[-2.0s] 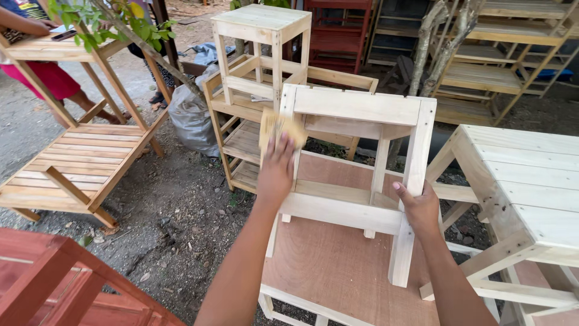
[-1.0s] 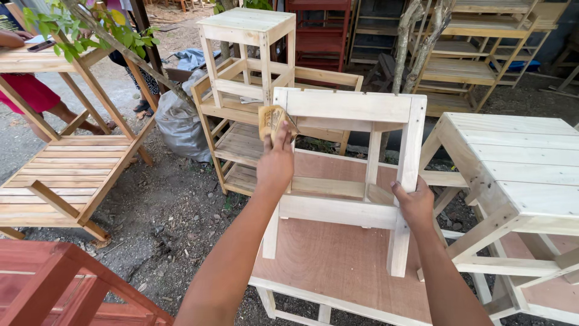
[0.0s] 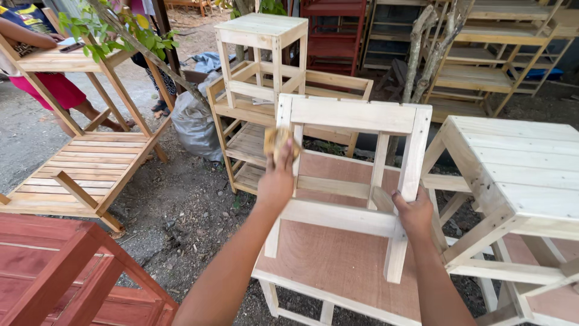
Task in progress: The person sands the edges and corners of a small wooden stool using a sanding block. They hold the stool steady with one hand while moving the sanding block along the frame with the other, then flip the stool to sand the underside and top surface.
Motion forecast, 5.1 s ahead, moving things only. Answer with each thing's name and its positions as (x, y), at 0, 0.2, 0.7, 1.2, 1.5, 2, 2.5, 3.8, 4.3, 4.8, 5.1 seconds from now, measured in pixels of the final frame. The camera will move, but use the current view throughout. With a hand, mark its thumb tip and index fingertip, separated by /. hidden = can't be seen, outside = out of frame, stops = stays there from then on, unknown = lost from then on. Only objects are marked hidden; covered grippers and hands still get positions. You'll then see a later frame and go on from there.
small pale wooden stool with slatted top: (344, 177) (343, 180) (345, 184) (344, 188) (341, 182) (337, 191) (336, 186) (325, 178) (322, 183) (320, 171) (323, 169)
folded tan and black sandpaper: (281, 143) (280, 171) (277, 177) (269, 180) (276, 108) (274, 124) (309, 118) (400, 145) (388, 206) (383, 233) (378, 243)
left hand: (286, 174)/(287, 150) (288, 186)/(289, 163) (286, 194)/(287, 177) (285, 195)/(282, 177) (289, 125)/(287, 105) (283, 150)/(279, 132) (331, 139)/(330, 122) (406, 183)/(414, 164) (383, 242)/(401, 223) (384, 261)/(400, 241) (369, 264)/(383, 249)
right hand: (394, 193)/(404, 189) (394, 196)/(403, 190) (396, 198)/(404, 193) (396, 207)/(402, 200) (393, 198)/(403, 191) (390, 211)/(400, 206) (401, 197)/(399, 201) (438, 195)/(394, 193) (416, 192)/(392, 192) (392, 179)/(383, 185) (394, 179)/(385, 183)

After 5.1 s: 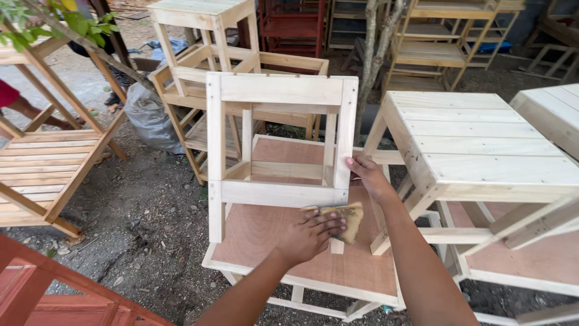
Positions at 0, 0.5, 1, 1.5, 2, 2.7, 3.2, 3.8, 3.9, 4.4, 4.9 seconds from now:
small pale wooden stool with slatted top: (280, 154) (291, 147) (292, 150) (289, 150) (288, 155) (280, 159) (262, 177) (268, 164) (268, 160) (299, 155) (305, 150)
folded tan and black sandpaper: (337, 221) (316, 183) (260, 184) (245, 187) (274, 184) (233, 183) (209, 202) hidden hidden hidden (226, 134)
left hand: (329, 242)/(341, 226) (334, 211)/(336, 190) (273, 206)/(289, 184) (270, 188)/(275, 191) (301, 198)/(297, 177) (212, 186)/(227, 176) (246, 181)/(206, 191) (243, 172)/(204, 171) (240, 167)/(206, 159) (245, 128)/(248, 123) (239, 125)/(221, 132)
right hand: (348, 158)/(342, 163) (355, 149)/(349, 153) (354, 151)/(349, 158) (350, 150)/(345, 158) (343, 167)/(338, 173) (304, 215)/(310, 217) (275, 262)/(279, 245) (365, 114)/(355, 115) (349, 113)/(344, 128) (371, 149)/(373, 155) (378, 169)/(376, 163)

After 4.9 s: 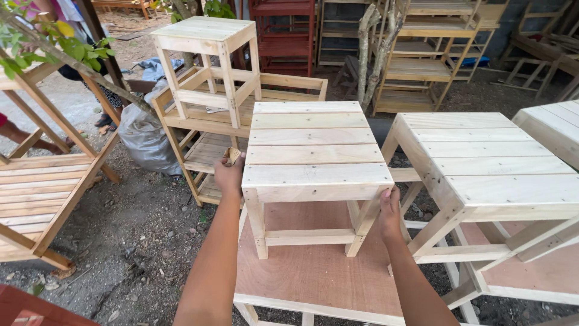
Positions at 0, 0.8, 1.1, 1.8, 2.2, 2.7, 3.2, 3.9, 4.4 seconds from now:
small pale wooden stool with slatted top: (313, 170) (314, 182) (322, 187) (313, 187) (313, 187) (315, 190) (316, 189) (317, 189) (323, 193)
folded tan and black sandpaper: (232, 157) (227, 143) (255, 129) (329, 113) (362, 125) (342, 117) (310, 109) (255, 114) (267, 118)
left hand: (245, 147)/(226, 155) (226, 155)/(233, 152) (272, 151)/(264, 144) (328, 147)/(326, 130) (362, 155)/(362, 135) (356, 139)/(358, 117) (318, 136)/(314, 123) (269, 120)/(260, 110) (284, 126)/(279, 113)
right hand: (388, 188)/(383, 181) (379, 198)/(367, 207) (391, 170)/(374, 188) (396, 156)/(369, 175) (396, 153)/(369, 165) (399, 153)/(372, 170) (401, 153)/(376, 170) (401, 156)/(377, 174) (402, 157)/(378, 176)

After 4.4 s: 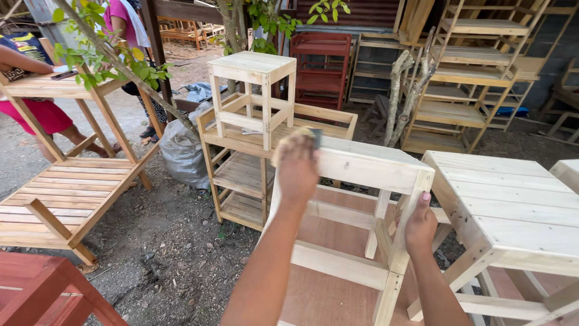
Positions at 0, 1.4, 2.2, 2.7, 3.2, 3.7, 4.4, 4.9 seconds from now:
small pale wooden stool with slatted top: (344, 222) (348, 220) (353, 209) (351, 215) (350, 215) (351, 216) (347, 214) (346, 213)
folded tan and black sandpaper: (299, 143) (280, 198) (285, 222) (303, 147) (290, 181) (287, 215) (289, 182) (285, 205)
left hand: (314, 152)/(310, 139) (289, 203)/(278, 184) (292, 234)/(281, 218) (307, 169)/(302, 146) (296, 203)/(304, 178) (298, 224)/(301, 204) (294, 198)/(286, 185) (294, 213)/(287, 204)
right hand: (428, 195)/(402, 212) (429, 186)/(406, 202) (358, 156)/(360, 125) (346, 168)/(362, 136) (347, 168)/(362, 137) (347, 172)/(362, 141) (340, 171)/(354, 138) (342, 170)/(357, 137)

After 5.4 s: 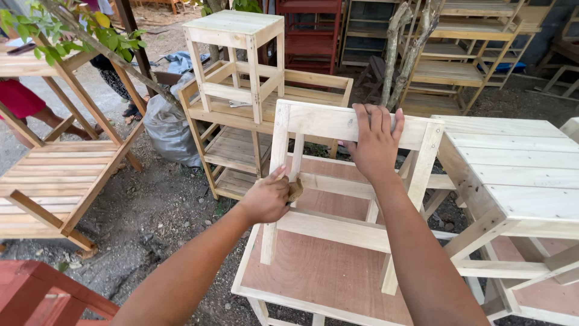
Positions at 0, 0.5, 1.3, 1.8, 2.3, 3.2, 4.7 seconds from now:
folded tan and black sandpaper: (291, 189) (294, 175) (288, 185) (287, 171) (292, 155) (294, 179) (291, 142)
left hand: (293, 183)/(288, 178) (294, 186)/(284, 175) (289, 203)/(294, 187) (285, 198)/(285, 183) (295, 174)/(290, 159) (296, 183)/(287, 174) (296, 172)/(289, 139)
right hand: (343, 143)/(356, 106) (344, 145)/(357, 108) (340, 145)/(355, 108) (345, 143)/(358, 105) (345, 145)/(355, 108) (343, 154)/(356, 116) (341, 151)/(361, 117)

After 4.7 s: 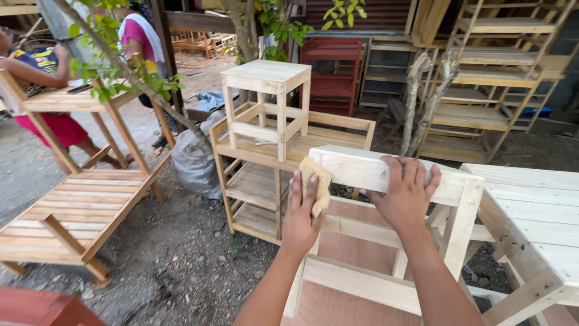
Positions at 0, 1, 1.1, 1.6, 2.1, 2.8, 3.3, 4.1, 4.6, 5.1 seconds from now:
folded tan and black sandpaper: (314, 183) (321, 166) (315, 185) (311, 195) (314, 199) (314, 199) (321, 157) (321, 179) (318, 176) (323, 143)
left hand: (318, 214)/(312, 180) (321, 180)/(318, 160) (317, 201)/(314, 180) (311, 207)/(306, 188) (315, 213)/(314, 192) (312, 209)/(311, 190) (322, 173)/(320, 153) (326, 197)/(323, 175) (320, 185)/(317, 165) (326, 168)/(322, 148)
right hand: (365, 194)/(386, 161) (360, 177)/(385, 145) (360, 178)/(384, 145) (359, 176)/(384, 143) (361, 175)/(384, 142) (359, 183)/(385, 150) (360, 192)/(386, 158) stops

